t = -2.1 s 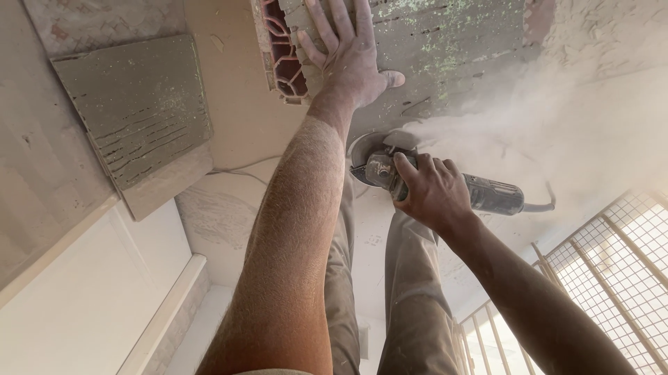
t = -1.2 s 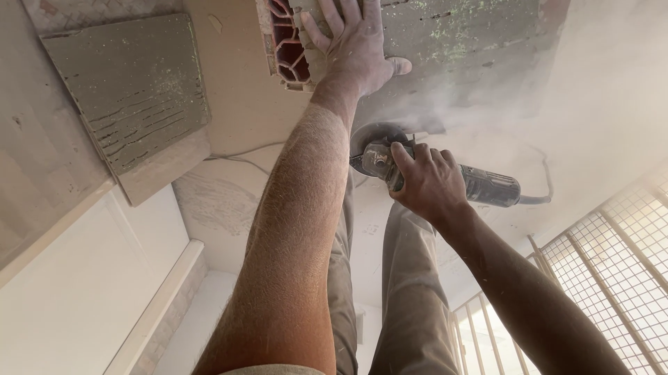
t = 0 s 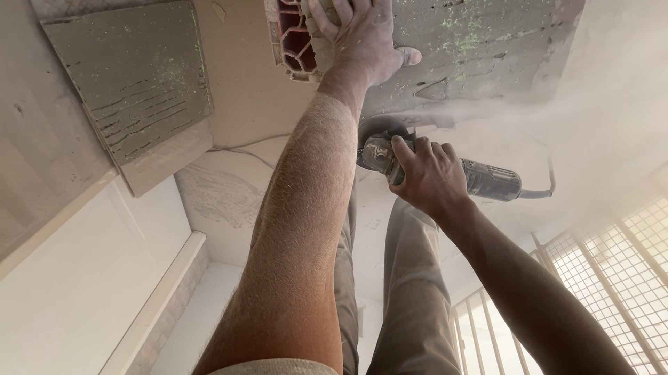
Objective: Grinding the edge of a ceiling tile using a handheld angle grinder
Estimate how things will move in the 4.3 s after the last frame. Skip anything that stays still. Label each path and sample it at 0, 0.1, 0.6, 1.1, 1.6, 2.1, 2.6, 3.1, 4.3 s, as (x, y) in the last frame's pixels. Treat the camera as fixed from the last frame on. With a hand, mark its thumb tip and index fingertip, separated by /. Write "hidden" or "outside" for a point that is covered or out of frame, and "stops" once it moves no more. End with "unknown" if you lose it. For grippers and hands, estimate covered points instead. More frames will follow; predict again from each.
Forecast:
angle grinder: (434, 168) (433, 167) (428, 168) (425, 170) (426, 175) (416, 175) (416, 176) (510, 176) (534, 214)
cement-coated tile with green flecks: (444, 23) (444, 23) (441, 25) (443, 24) (442, 24) (442, 27) (444, 26) (442, 27) (408, 15)
left hand: (421, 62)/outside (420, 63)/outside (420, 62)/outside (421, 61)/outside (420, 61)/outside (420, 58)/outside (422, 58)/outside (420, 62)/outside (430, 42)/outside
right hand: (395, 186)/(397, 140) (394, 185)/(395, 140) (387, 184)/(388, 139) (385, 185)/(388, 140) (389, 184)/(396, 141) (377, 186)/(385, 143) (379, 185)/(391, 143) (472, 182)/(503, 140) (498, 218)/(523, 180)

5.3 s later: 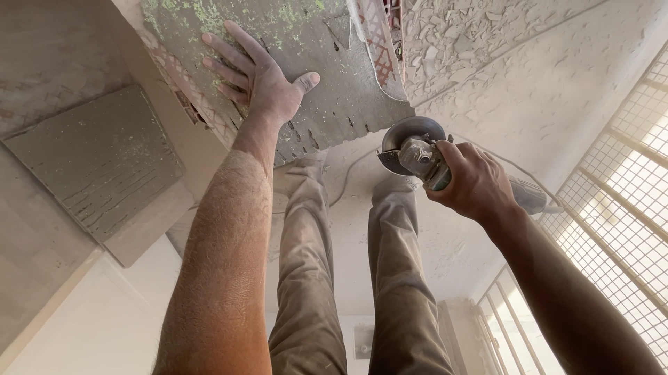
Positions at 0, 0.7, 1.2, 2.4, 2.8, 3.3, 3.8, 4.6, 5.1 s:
angle grinder: (459, 174) (464, 170) (445, 169) (435, 164) (424, 165) (412, 166) (400, 169) (397, 172) (388, 174)
right hand: (434, 187)/(440, 152) (437, 181)/(441, 146) (416, 187)/(419, 143) (402, 184)/(406, 139) (391, 188)/(395, 142) (388, 189)/(383, 144) (376, 191)/(370, 148) (373, 192)/(369, 152) (360, 201)/(358, 154)

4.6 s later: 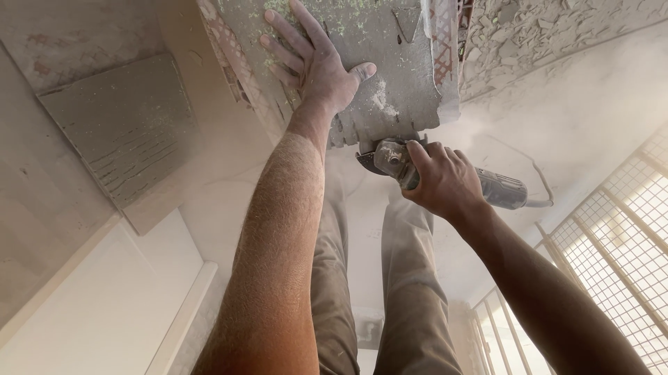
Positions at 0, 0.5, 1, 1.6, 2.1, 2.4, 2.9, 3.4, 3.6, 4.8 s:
angle grinder: (438, 172) (428, 172) (415, 174) (402, 176) (393, 175) (388, 176) (383, 177) (423, 177) (454, 178) (407, 199)
cement-coated tile with green flecks: (334, 37) (336, 39) (337, 40) (336, 41) (337, 41) (338, 41) (338, 42) (338, 40) (338, 40) (349, 56)
left hand: (373, 68)/(291, 7) (374, 68)/(292, 7) (374, 66)/(293, 9) (377, 65)/(295, 10) (375, 65)/(297, 12) (376, 64)/(297, 11) (375, 65)/(298, 11) (375, 65)/(298, 11) (375, 65)/(298, 12) (332, 71)/(303, 35)
right hand: (409, 189)/(412, 148) (395, 196)/(399, 149) (387, 192)/(387, 153) (375, 193)/(372, 153) (363, 194)/(360, 152) (358, 196)/(356, 153) (354, 196)/(354, 155) (392, 192)/(397, 150) (423, 183)/(434, 141) (375, 218)/(385, 177)

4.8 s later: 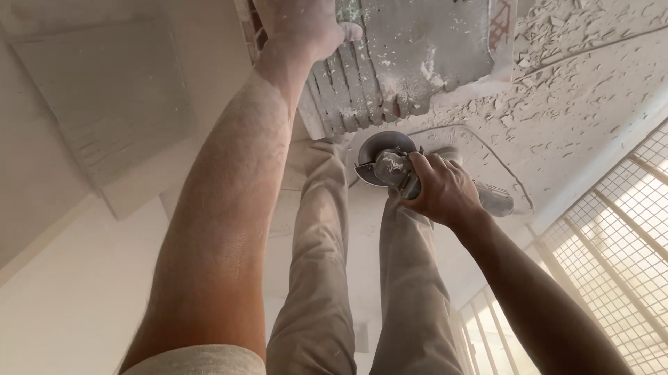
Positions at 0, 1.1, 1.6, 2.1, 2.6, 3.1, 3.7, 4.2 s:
angle grinder: (432, 181) (418, 169) (398, 170) (384, 170) (391, 168) (411, 166) (523, 149) (517, 221)
cement-coated tile with green flecks: (386, 21) (391, 15) (388, 16) (390, 13) (388, 13) (387, 13) (376, 10) (367, 6)
left hand: (366, 36)/outside (361, 27)/outside (356, 43)/outside (346, 42)/outside (351, 40)/outside (359, 41)/outside (359, 42)/outside (399, 134)/(413, 87)
right hand: (395, 202)/(411, 158) (385, 184)/(395, 140) (373, 183)/(373, 148) (358, 184)/(359, 143) (362, 184)/(364, 148) (384, 177)/(393, 141) (498, 166)/(535, 129) (485, 229)/(528, 204)

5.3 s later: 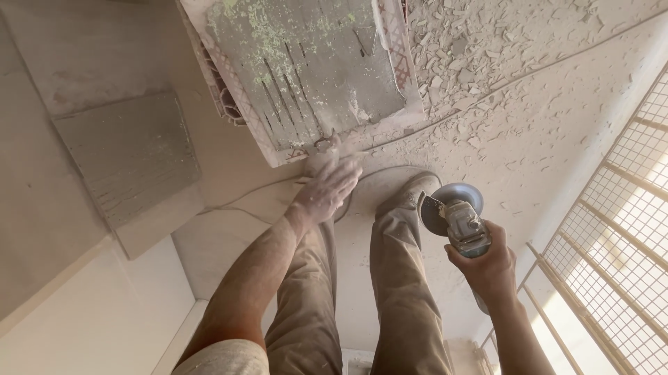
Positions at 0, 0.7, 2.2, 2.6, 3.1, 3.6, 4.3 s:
angle grinder: (472, 242) (461, 227) (416, 174) (412, 173) (412, 173) (447, 157) (395, 189)
cement-coated tile with green flecks: (305, 58) (338, 42) (353, 50) (353, 52) (352, 54) (351, 55) (352, 60)
left hand: (340, 196)/(358, 179) (332, 89)/(264, 36) (330, 81)/(297, 7) (330, 82)/(298, 9) (331, 81)/(298, 11) (329, 81)/(296, 13) (327, 81)/(298, 16)
right hand: (449, 249)/(481, 226) (436, 240)/(462, 205) (394, 193)/(380, 166) (384, 199)/(373, 164) (386, 194)/(378, 165) (421, 173)/(416, 136) (368, 205)/(371, 177)

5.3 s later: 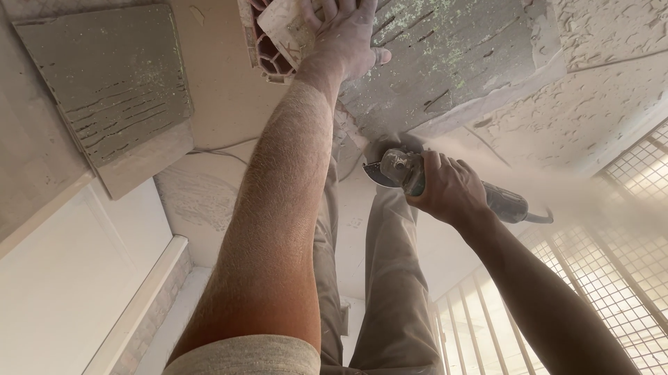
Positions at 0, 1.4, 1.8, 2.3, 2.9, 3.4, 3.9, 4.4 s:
angle grinder: (441, 182) (473, 177) (496, 165) (488, 172) (504, 164) (527, 158) (545, 152) (561, 146)
right hand: (407, 193)/(427, 159) (444, 184)/(458, 152) (462, 174)/(483, 136) (455, 184)/(464, 147) (468, 174)/(482, 133) (489, 169)/(506, 127) (503, 163)/(523, 121) (520, 159)/(538, 119)

